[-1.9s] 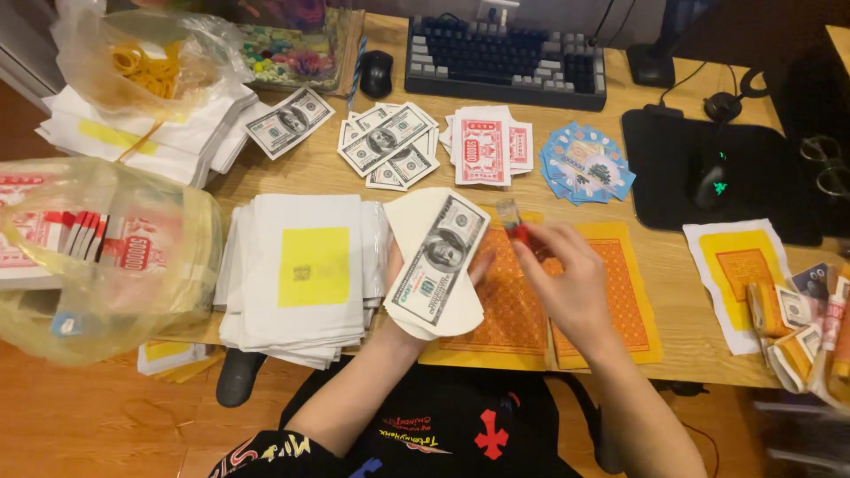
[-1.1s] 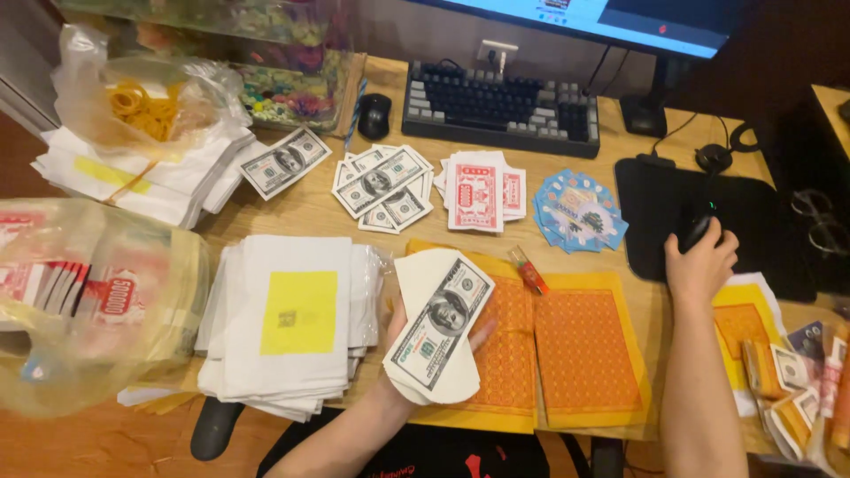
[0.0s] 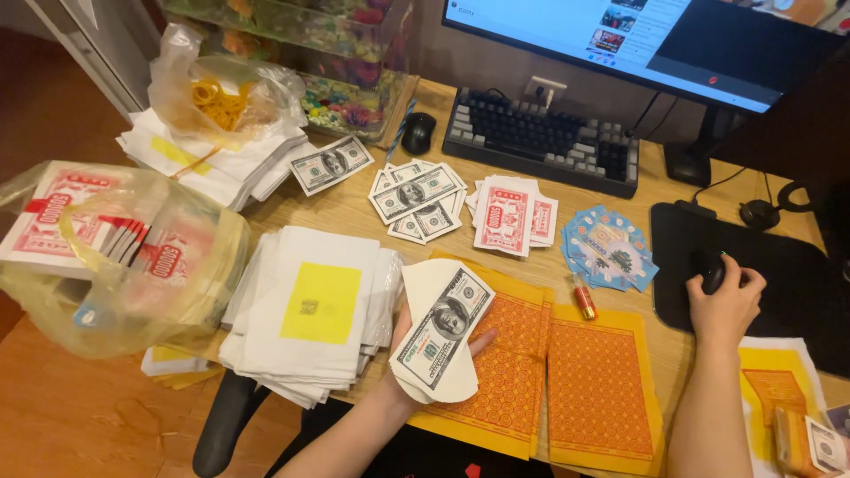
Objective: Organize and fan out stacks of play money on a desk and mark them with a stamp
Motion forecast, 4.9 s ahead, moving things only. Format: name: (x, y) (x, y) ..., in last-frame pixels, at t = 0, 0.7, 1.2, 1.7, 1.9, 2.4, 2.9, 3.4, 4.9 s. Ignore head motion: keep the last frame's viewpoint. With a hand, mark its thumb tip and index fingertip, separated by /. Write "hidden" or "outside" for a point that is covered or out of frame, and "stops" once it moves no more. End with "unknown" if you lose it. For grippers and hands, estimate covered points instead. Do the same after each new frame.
stack of play hundred-dollar bills: (441, 329) (425, 320) (430, 323) (435, 326) stops
black mouse with green logo: (711, 271) (741, 257) (848, 258) (720, 269) (727, 273) (730, 278) (722, 276) stops
left hand: (415, 286)/(452, 274) (437, 296)/(484, 301) (435, 287)/(481, 288) (427, 285)/(472, 281) (410, 279)/(454, 268) stops
right hand: (700, 277)/(724, 256) (715, 266)/(757, 247) (818, 260)/outside (708, 279)/(738, 259) (710, 284)/(741, 261) (717, 284)/(747, 266) (708, 283)/(738, 261) (706, 278)/(731, 258) (704, 284)/(739, 268)

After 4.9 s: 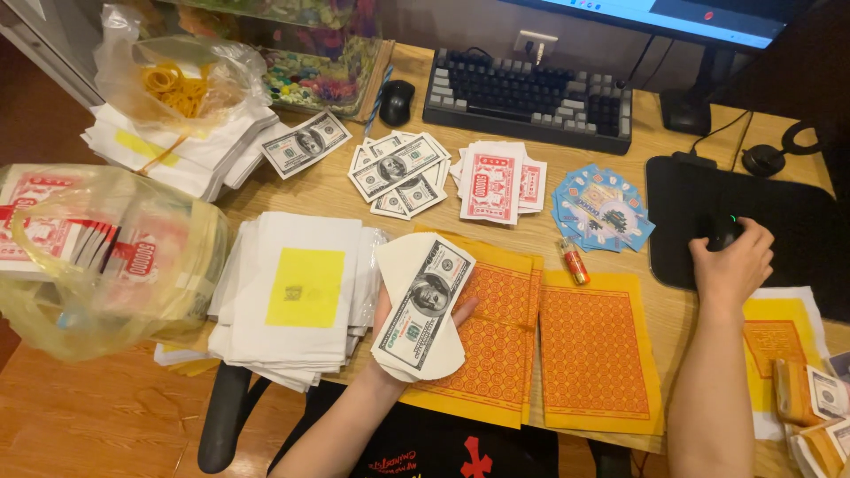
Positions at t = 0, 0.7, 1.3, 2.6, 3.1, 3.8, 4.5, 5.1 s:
right hand: (705, 243)/(742, 223) (702, 236)/(727, 212) (702, 237)/(729, 212) (703, 237)/(728, 213) (702, 236)/(729, 212) (703, 236)/(728, 212) (702, 238)/(733, 212) (702, 237)/(725, 213)

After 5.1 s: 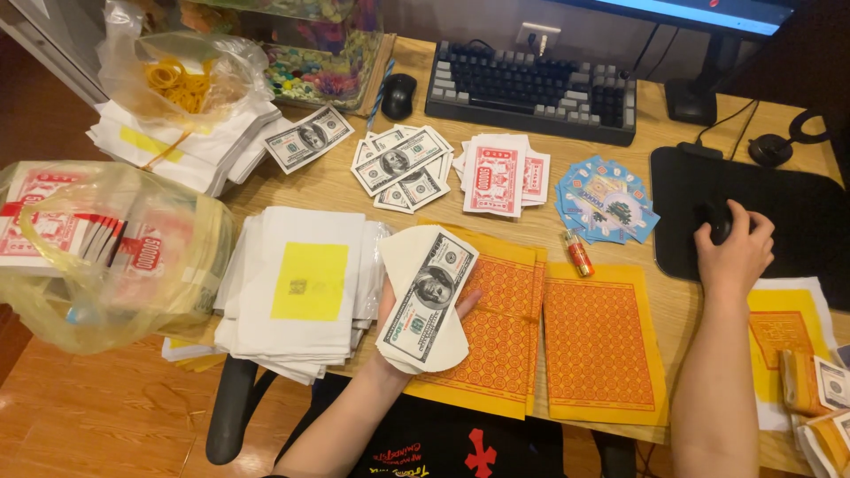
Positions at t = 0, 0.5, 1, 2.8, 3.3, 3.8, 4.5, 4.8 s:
black mouse with green logo: (719, 222) (717, 222) (732, 225) (744, 224) (736, 224) stops
right hand: (707, 227)/(730, 203) (707, 227)/(727, 204) (717, 227)/(750, 206) stops

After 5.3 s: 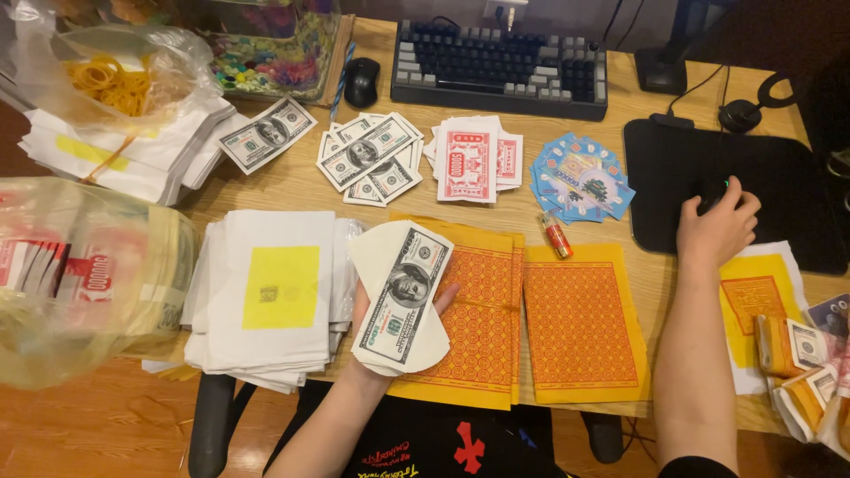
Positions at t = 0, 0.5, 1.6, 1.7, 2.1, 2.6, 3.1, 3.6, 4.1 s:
small red stamp with clear cap: (556, 236) (556, 236) (556, 236) (556, 236) (550, 234) (547, 240) (434, 296) (442, 300) (523, 243)
black mouse with green logo: (712, 197) (712, 197) (709, 217) stops
left hand: (366, 261)/(404, 238) (367, 262)/(404, 238) (367, 259)/(408, 236) (365, 260)/(407, 237) (357, 249)/(424, 241) (355, 257)/(419, 242) (367, 252)/(434, 244) (361, 251)/(430, 243) (357, 257)/(418, 238)
right hand: (700, 200)/(732, 181) (699, 201)/(732, 181) (695, 178)/(759, 159) (668, 182)/(700, 160) (549, 263)/(546, 241) (545, 254)/(538, 230) (497, 280)/(496, 258) (466, 292)/(448, 279) (521, 253)/(517, 221)

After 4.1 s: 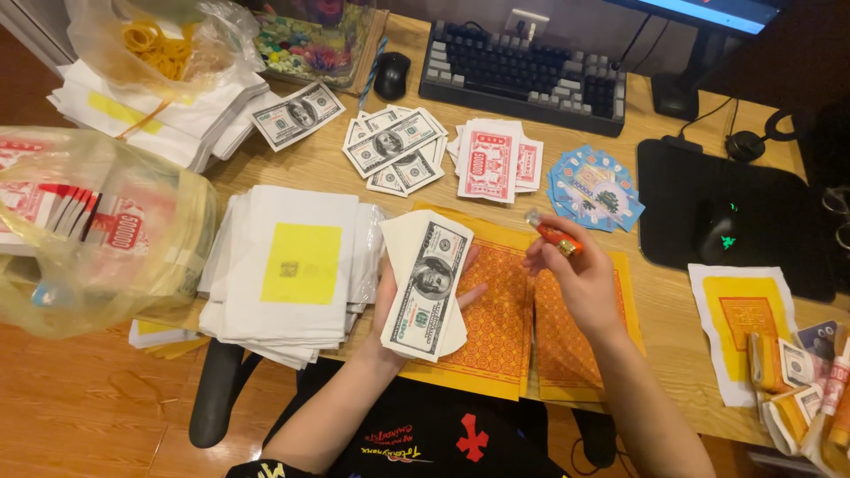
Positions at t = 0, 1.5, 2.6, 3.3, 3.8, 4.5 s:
stack of play hundred-dollar bills: (426, 285) (444, 306) (433, 295) (433, 296) (446, 295) (438, 299)
small red stamp with clear cap: (555, 235) (463, 339) (458, 276) (456, 302) (445, 295) (436, 321)
left hand: (385, 238)/(443, 227) (408, 260)/(466, 260) (409, 248)/(476, 255) (399, 242)/(464, 242) (395, 255)/(453, 248) (372, 263)/(419, 255)
right hand: (545, 248)/(543, 218) (461, 330)/(451, 325) (449, 299)/(448, 268) (478, 290)/(454, 286) (455, 310)/(456, 291) (447, 323)/(437, 313)

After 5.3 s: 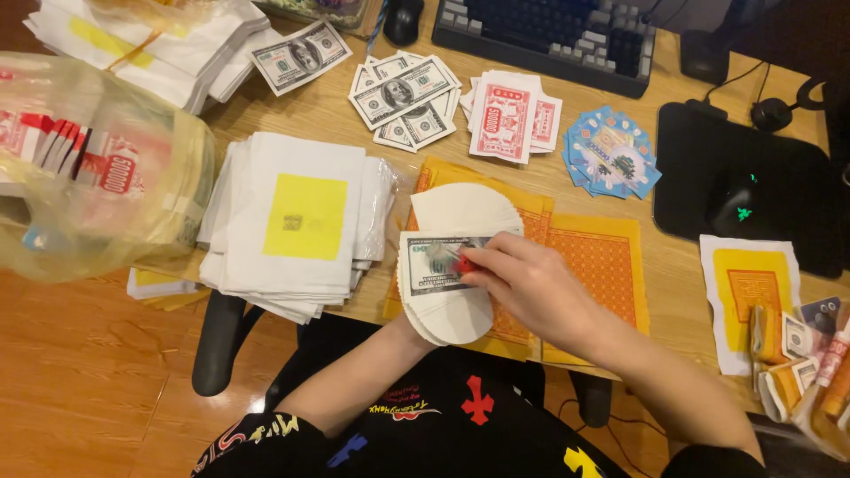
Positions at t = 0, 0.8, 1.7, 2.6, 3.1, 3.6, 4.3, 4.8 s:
stack of play hundred-dollar bills: (458, 263) (442, 266) (420, 253) (433, 243) (408, 241) (425, 248) stops
small red stamp with clear cap: (461, 263) (444, 297) (419, 279) (433, 254) (407, 263) (418, 279) (413, 284) (415, 259)
left hand: (339, 237)/(390, 225) (350, 232)/(400, 222) (345, 236)/(400, 225) (337, 236)/(396, 221) (336, 233)/(396, 217) (328, 242)/(388, 224) (319, 234)/(380, 213) (341, 207)/(426, 178)
right hand: (466, 276)/(464, 254) (457, 293)/(453, 285) (439, 275)/(431, 266) (443, 265)/(446, 248) (417, 272)/(421, 255) (431, 271)/(432, 264) (431, 270)/(433, 263) (419, 275)/(420, 254)

